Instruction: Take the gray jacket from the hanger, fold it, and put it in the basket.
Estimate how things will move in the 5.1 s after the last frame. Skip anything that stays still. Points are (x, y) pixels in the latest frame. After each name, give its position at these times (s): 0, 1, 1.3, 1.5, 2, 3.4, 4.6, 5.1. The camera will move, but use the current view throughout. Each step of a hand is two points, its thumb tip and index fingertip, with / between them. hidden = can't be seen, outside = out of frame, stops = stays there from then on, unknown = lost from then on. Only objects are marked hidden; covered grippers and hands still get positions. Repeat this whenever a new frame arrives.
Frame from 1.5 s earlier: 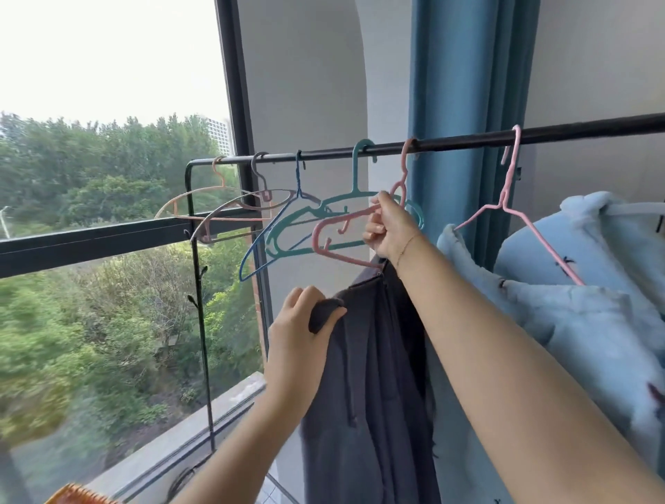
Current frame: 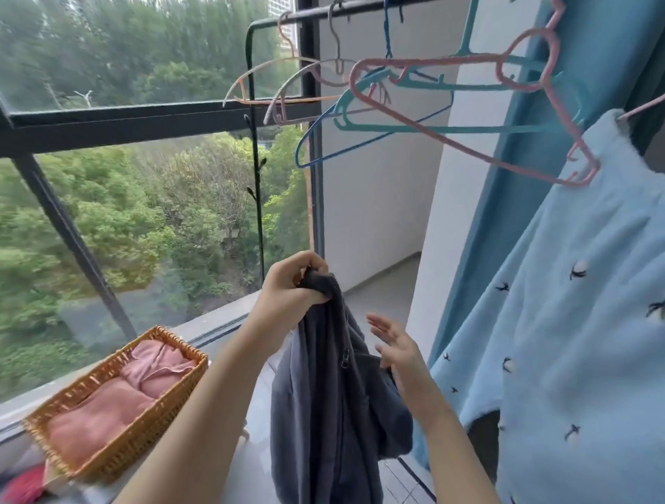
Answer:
gray zip-up hooded jacket: (335, 395) outside outside outside outside outside outside outside
left hand: (323, 300)/(322, 287) outside outside outside outside outside outside outside
right hand: (377, 356)/(365, 318) (32, 365)/(20, 370) outside outside outside outside outside outside

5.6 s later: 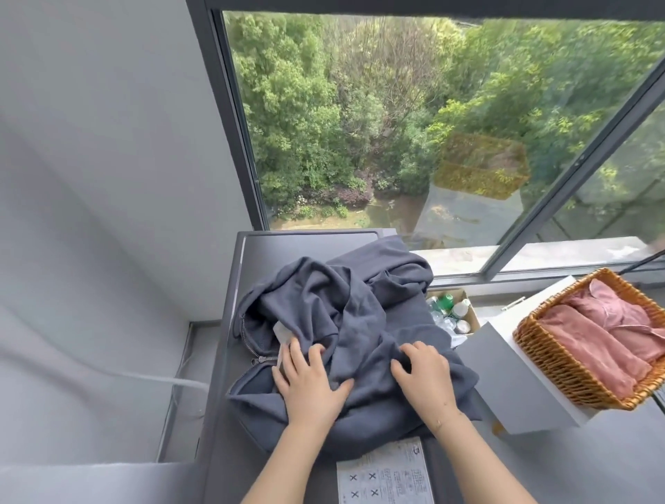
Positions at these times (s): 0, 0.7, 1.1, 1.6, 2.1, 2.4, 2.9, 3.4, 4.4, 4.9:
gray zip-up hooded jacket: (348, 343) (309, 360) (325, 371) (352, 388) (358, 396) (370, 401) (364, 432) (354, 413) (338, 422) (360, 449)
left hand: (355, 387)/(323, 356) (186, 346)/(164, 330) (289, 427)/(282, 466) (287, 436)/(302, 424) (345, 495)/(346, 478) (350, 477)/(353, 459) outside (264, 489)/(270, 483) outside outside
right hand: (392, 359)/(400, 366) (367, 400)/(391, 423) (385, 426)/(393, 447) (392, 488)/outside (454, 484)/(444, 467) outside outside (448, 437)/(435, 452) (456, 418)/(455, 445) (526, 437)/(523, 469)

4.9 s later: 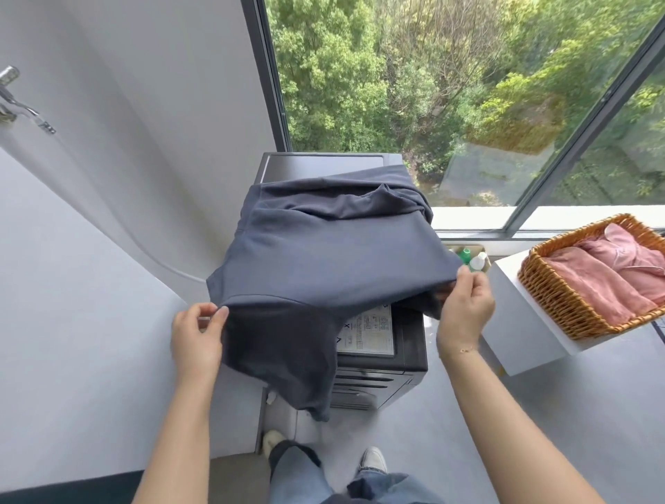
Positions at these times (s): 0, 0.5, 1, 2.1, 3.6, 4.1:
gray zip-up hooded jacket: (327, 265) (329, 276) (336, 277) (357, 262) (337, 269) (355, 281)
left hand: (222, 308)/(217, 310) (249, 334)/(235, 348) (218, 340)/(192, 341) (386, 263)/(377, 282) (401, 316)/(401, 318) (403, 348)/(411, 352)
right hand: (460, 270)/(453, 290) (430, 315)/(429, 324) (447, 323)/(438, 323) (502, 239)/(492, 258) (423, 284)/(429, 295) (473, 335)/(483, 339)

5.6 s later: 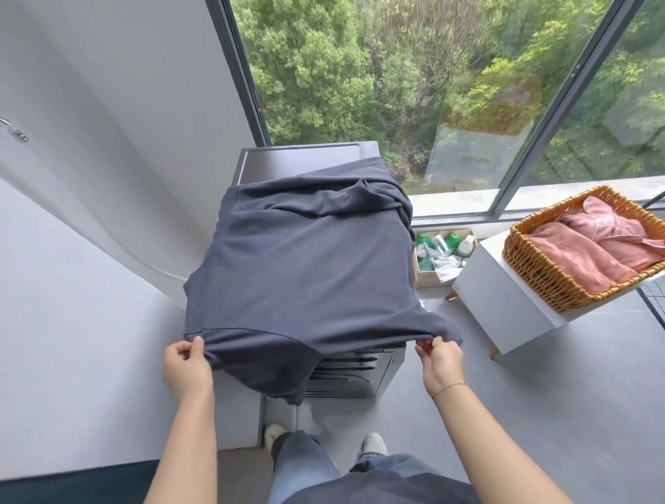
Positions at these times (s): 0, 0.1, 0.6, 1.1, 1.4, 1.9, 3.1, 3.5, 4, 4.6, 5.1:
gray zip-up hooded jacket: (310, 272) (308, 271) (303, 274) (280, 275) (276, 260) (303, 232) (280, 233) (298, 235) (322, 226) stops
left hand: (195, 340)/(196, 347) (204, 342)/(206, 355) (232, 340)/(236, 349) (224, 338)/(240, 348) (215, 287)/(238, 297) (240, 235)/(260, 241) (215, 251)/(219, 233) (348, 277)/(361, 263) (352, 267)/(354, 261) (368, 249)/(369, 240) (374, 241)/(376, 241)
right hand: (435, 341)/(426, 330) (419, 350)/(415, 336) (437, 335)/(428, 337) (424, 329)/(423, 333) (440, 288)/(432, 294) (399, 248)/(395, 243) (329, 272)/(314, 267) (426, 317)/(420, 317) (465, 279)/(457, 275) (426, 280)/(423, 265) (406, 273)/(403, 271)

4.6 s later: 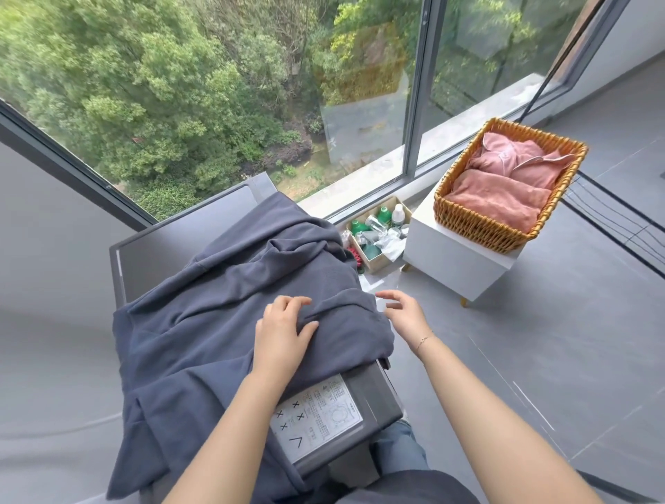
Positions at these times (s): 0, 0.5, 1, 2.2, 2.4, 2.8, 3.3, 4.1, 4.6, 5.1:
gray zip-up hooded jacket: (249, 322) (255, 318) (262, 315) (244, 330) (222, 345) (211, 359) (202, 345) (216, 337) (202, 336) (233, 324)
left hand: (314, 322)/(310, 309) (316, 314)/(318, 316) (316, 316)/(311, 323) (232, 335)/(235, 350) (191, 378)/(194, 375) (181, 412)/(188, 400) (170, 403)/(164, 372) (196, 368)/(199, 386) (192, 351)/(210, 350) (184, 382)/(185, 368)
right hand: (387, 313)/(376, 297) (363, 311)/(359, 310) (414, 281)/(411, 288) (381, 310)/(371, 303) (349, 345)/(329, 348) (249, 477)/(280, 475) (212, 300)/(219, 284) (328, 354)/(326, 358) (338, 296)/(346, 295) (374, 288)/(373, 283)

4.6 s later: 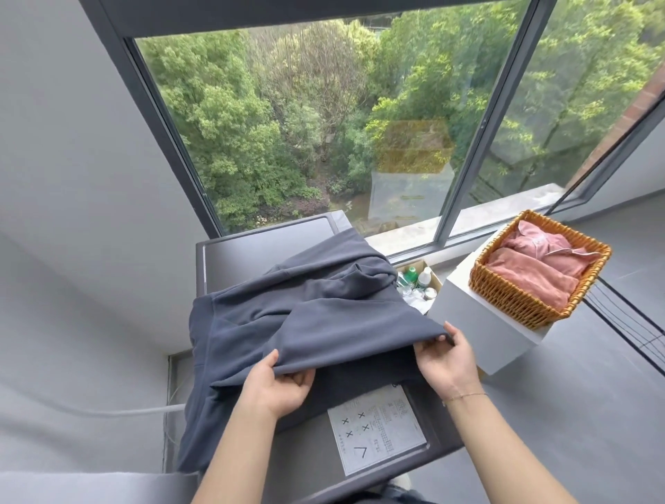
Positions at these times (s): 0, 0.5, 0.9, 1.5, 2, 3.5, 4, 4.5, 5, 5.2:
gray zip-up hooded jacket: (301, 327) (319, 326) (317, 328) (302, 338) (298, 343) (323, 310) (317, 312) (318, 304) (320, 317) (321, 317)
left hand: (283, 341)/(298, 343) (269, 369)/(271, 356) (236, 379)/(238, 373) (213, 451)/(195, 444) (191, 424)/(187, 422) (275, 229)/(284, 229) (246, 247)/(250, 244) (244, 226)/(253, 220) (256, 295)/(259, 287) (272, 286)/(266, 280)
right hand: (435, 313)/(433, 317) (445, 321)/(443, 317) (473, 331)/(473, 329) (387, 363)/(383, 342) (344, 396)/(347, 363) (380, 238)/(376, 238) (394, 276)/(388, 265) (416, 270)/(410, 264) (422, 306)/(410, 297) (412, 283)/(402, 275)

